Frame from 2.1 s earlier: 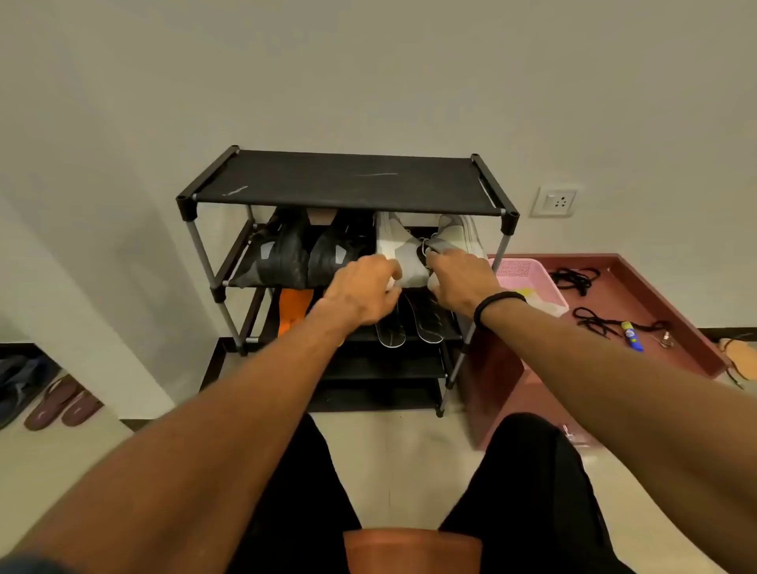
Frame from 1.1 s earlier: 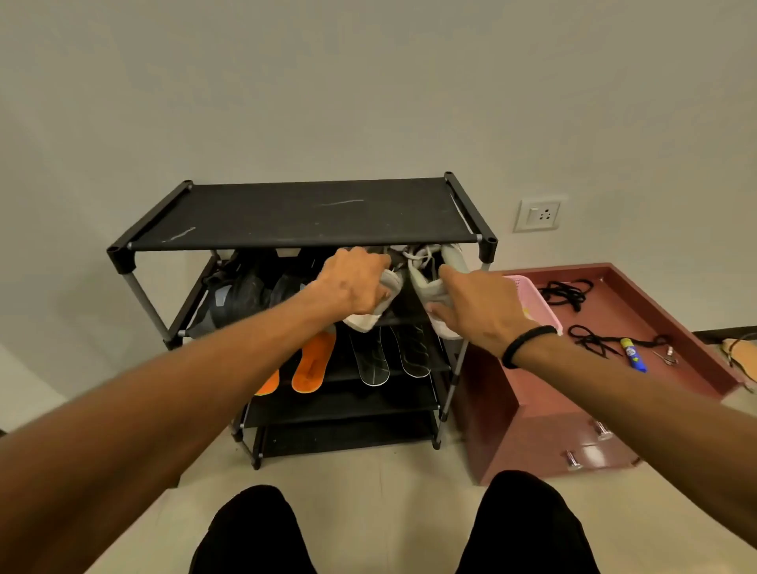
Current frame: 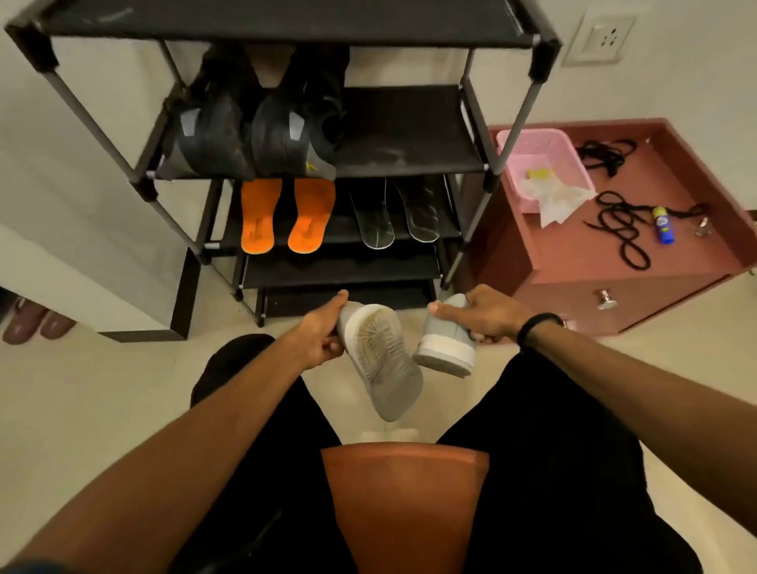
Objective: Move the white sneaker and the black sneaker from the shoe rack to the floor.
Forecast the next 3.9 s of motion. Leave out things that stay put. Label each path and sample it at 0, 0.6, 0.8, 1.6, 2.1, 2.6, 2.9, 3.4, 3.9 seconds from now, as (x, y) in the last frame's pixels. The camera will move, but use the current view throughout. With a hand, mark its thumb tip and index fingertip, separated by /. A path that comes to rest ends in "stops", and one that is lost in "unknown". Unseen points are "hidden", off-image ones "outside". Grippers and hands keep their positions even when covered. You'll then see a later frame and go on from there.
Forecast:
white and grey sneaker: (381, 355) (398, 354) (395, 349) (393, 350) (394, 349) (394, 348) (391, 336) (396, 352) (393, 346)
white and grey sneaker: (447, 337) (435, 342) (431, 343) (428, 348) stops
left hand: (348, 292)/(348, 317) (399, 390)/(395, 380) (399, 392)/(399, 385) (413, 357)/(385, 368) (413, 362)/(396, 367) (410, 360)/(411, 363) (407, 341)/(407, 339) (411, 357)/(394, 367) (422, 353)/(413, 368)
right hand: (429, 306)/(466, 330) (440, 358)/(447, 351) (433, 368)/(442, 356) (435, 362)/(449, 363) (437, 318)/(457, 327) (431, 345)/(436, 346) (422, 349)/(443, 353) (434, 288)/(438, 286) (430, 336)/(432, 341)

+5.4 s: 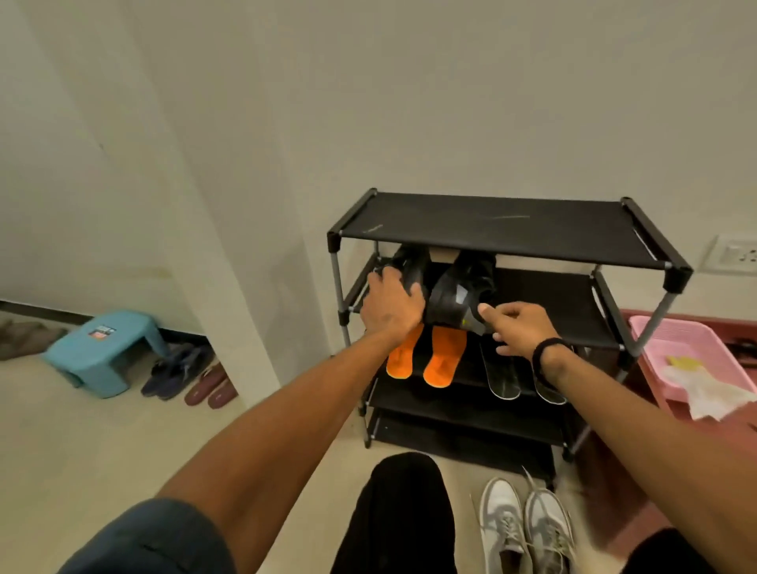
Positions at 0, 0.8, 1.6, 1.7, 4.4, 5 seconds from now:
black sneaker: (406, 270) (409, 285) (456, 484) (460, 488) (415, 496) (414, 492)
black sneaker: (459, 292) (474, 292) (553, 520) (542, 516) (458, 501) (457, 501)
left hand: (418, 284)/(402, 278) (394, 284)/(398, 292) (456, 442)/(445, 462) (476, 449)/(459, 454) (422, 524)/(408, 522) (423, 512)/(429, 522)
right hand: (482, 306)/(488, 316) (497, 295)/(491, 291) (599, 505)/(575, 500) (574, 496)/(560, 497) (439, 534)/(455, 525) (439, 534)/(443, 536)

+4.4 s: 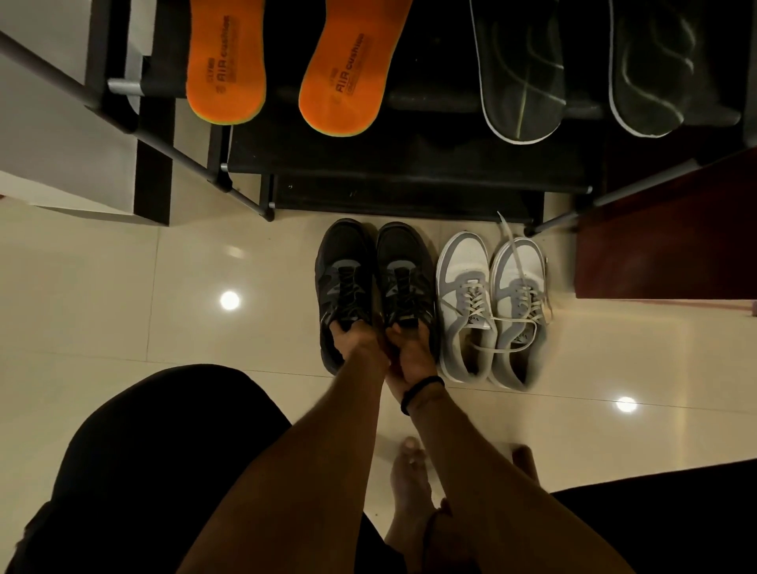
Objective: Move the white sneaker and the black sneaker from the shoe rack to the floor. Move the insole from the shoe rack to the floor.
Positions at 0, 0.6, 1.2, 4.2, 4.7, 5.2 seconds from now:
white and grey sneaker: (519, 311) (519, 311) (519, 311) (518, 307) (519, 320) (533, 337)
black sneaker: (345, 290) (343, 289) (343, 289) (336, 292) (337, 303) (336, 330)
black sneaker: (406, 290) (405, 290) (409, 312) stops
left hand: (358, 325)/(341, 316) (357, 314)/(367, 320) (427, 162)/(431, 185) (327, 362)/(321, 334) (331, 354)/(326, 330) (431, 175)/(421, 193)
right hand: (381, 337)/(403, 312) (382, 330)/(387, 330) (442, 211)/(433, 226) (493, 349)/(512, 344) (509, 253)/(519, 263) (603, 113)/(585, 153)

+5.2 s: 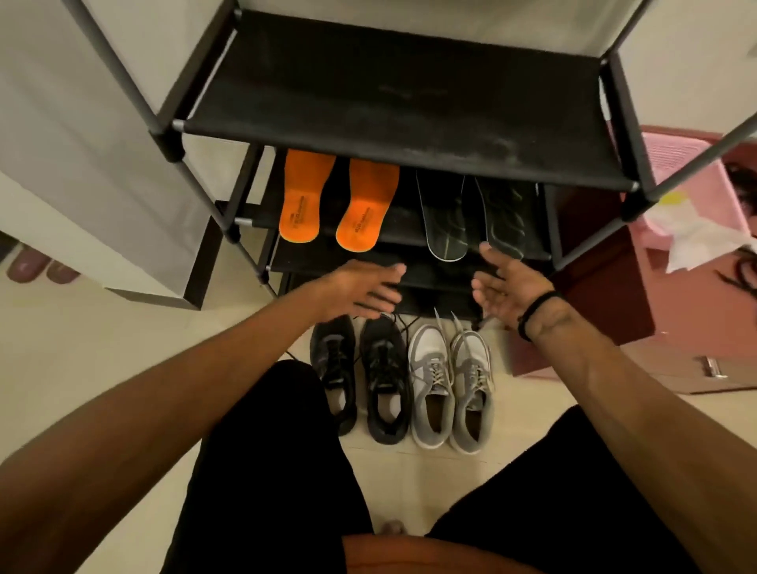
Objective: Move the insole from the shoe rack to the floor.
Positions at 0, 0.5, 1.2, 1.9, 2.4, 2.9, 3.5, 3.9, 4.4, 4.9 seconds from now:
black insole: (444, 215) (444, 215) (432, 275) (432, 370) (457, 381) (451, 376) (444, 393) stops
black insole: (504, 218) (502, 220) (509, 280) (472, 369) (482, 379) (490, 385) (496, 383) stops
orange insole: (304, 195) (304, 195) (304, 195) (304, 195) (304, 195) (304, 195) (304, 195) (304, 195) (302, 205) (257, 286)
orange insole: (368, 205) (368, 205) (368, 205) (368, 205) (368, 205) (368, 205) (368, 205) (367, 204) (362, 213) (310, 291)
left hand: (402, 271)/(397, 283) (449, 253)/(444, 250) (429, 362)/(424, 357) (428, 446)/(420, 432) (441, 435)/(441, 431) (441, 423)/(429, 410) (385, 287)/(387, 297) (286, 227)/(296, 239) (292, 251)/(285, 251) (222, 352)/(229, 347)
right hand: (479, 250)/(479, 268) (508, 252)/(504, 255) (500, 365)/(505, 364) (474, 449)/(468, 436) unknown

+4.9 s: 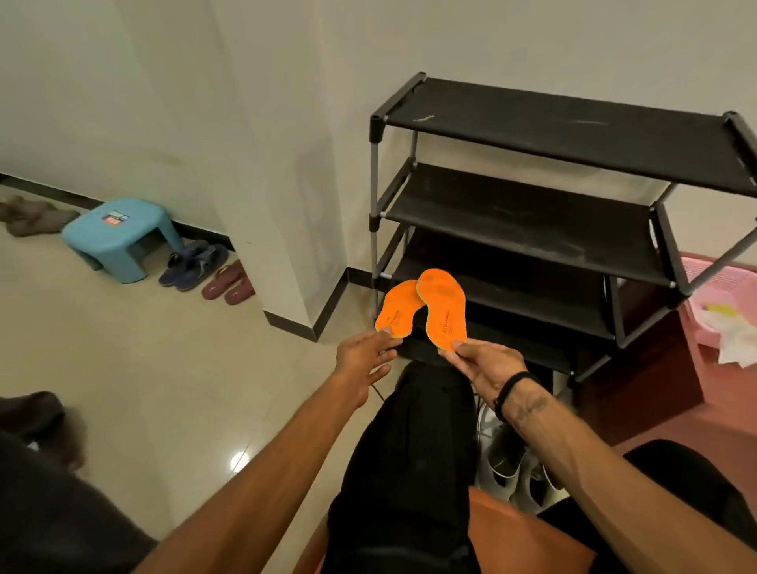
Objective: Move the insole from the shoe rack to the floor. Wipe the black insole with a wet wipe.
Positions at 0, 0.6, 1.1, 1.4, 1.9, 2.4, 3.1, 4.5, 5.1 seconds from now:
orange insole: (399, 309) (357, 342) (357, 366) (358, 384) (355, 384) (363, 362) stops
orange insole: (444, 308) (397, 333) (386, 350) (386, 371) (383, 364) stops
stained white wet wipe: (722, 323) (722, 323) (722, 323) (722, 323) (722, 323) (722, 323) (722, 323) outside (728, 317)
left hand: (389, 331)/(388, 333) (351, 345)/(355, 351) (354, 375)/(355, 380) (356, 403)/(357, 406) (364, 397)/(367, 405) (432, 327)/(431, 334) (686, 361)/(677, 357) (733, 337)/(726, 333) (697, 352)/(684, 347)
right hand: (453, 350)/(451, 345) (413, 342)/(413, 340) (406, 358)/(407, 359) (407, 387)/(407, 388) (406, 385)/(411, 388) (488, 353)/(488, 355) (747, 390)/outside outside (738, 347)/(734, 349)

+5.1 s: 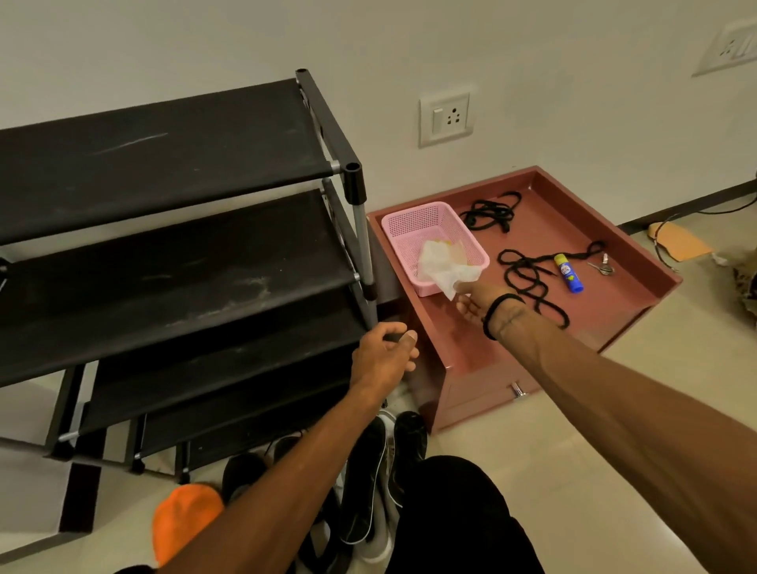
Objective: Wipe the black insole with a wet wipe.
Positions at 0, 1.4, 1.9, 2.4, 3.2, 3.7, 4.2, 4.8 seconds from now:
white wet wipe: (455, 278) (285, 517) (288, 503) (284, 538) (280, 528) (254, 545) (267, 554) (292, 521)
left hand: (413, 330)/(407, 326) outside/(268, 554) (288, 572)/(284, 571) (200, 553)/(202, 550) (212, 544)/(213, 537) (228, 546)/(238, 540) (210, 542)/(250, 526) (266, 552)/(280, 546)
right hand: (450, 288)/(452, 288) (283, 514)/(296, 515) (285, 507)/(304, 508) (312, 490)/(319, 479) (299, 493)/(304, 495) (264, 543)/(259, 545) (266, 540)/(262, 534) (302, 481)/(302, 472)

